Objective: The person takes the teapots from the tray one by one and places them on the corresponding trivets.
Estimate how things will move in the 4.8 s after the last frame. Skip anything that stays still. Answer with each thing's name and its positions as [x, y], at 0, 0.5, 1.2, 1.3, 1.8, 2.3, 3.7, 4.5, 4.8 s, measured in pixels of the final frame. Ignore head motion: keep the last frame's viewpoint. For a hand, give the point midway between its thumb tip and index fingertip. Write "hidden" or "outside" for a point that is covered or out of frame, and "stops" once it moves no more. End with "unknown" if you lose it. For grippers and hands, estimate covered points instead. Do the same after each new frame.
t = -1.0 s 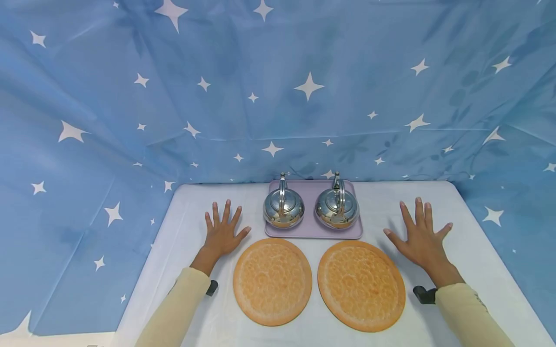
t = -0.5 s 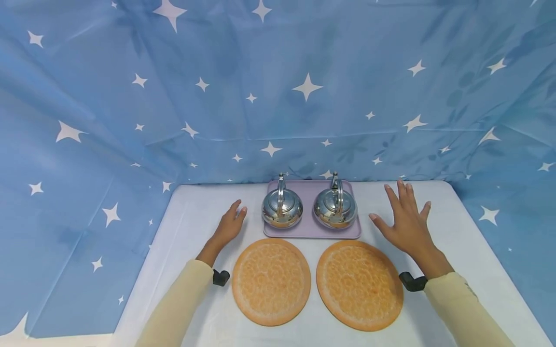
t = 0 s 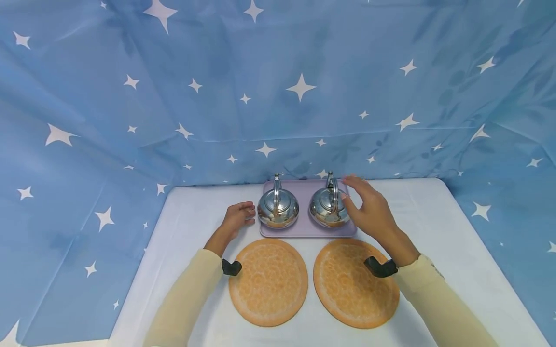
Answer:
shiny steel teapot: [278, 207] [278, 207] [278, 207] [277, 207] [277, 207] [278, 210] [270, 254] [264, 281] [265, 281]
right hand: [346, 188] [304, 193] [281, 198] [281, 198] [281, 199] [283, 203] [275, 251] [268, 281] [267, 285]

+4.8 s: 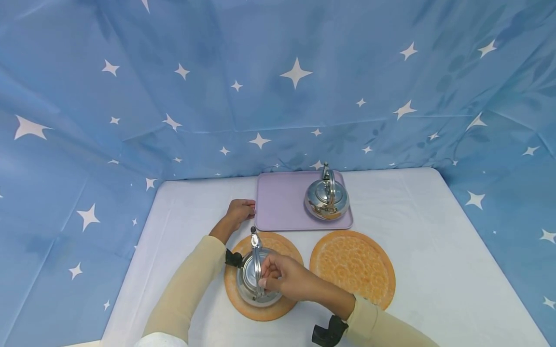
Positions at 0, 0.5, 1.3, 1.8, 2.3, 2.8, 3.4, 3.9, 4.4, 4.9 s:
shiny steel teapot: [327, 198] [327, 198] [327, 198] [327, 198] [326, 198] [324, 198] [334, 214] [340, 231] [349, 253] [355, 261]
right hand: [264, 282] [266, 283] [317, 200] [338, 180] [336, 184] [335, 186] [347, 202] [357, 227] [366, 251] [372, 257]

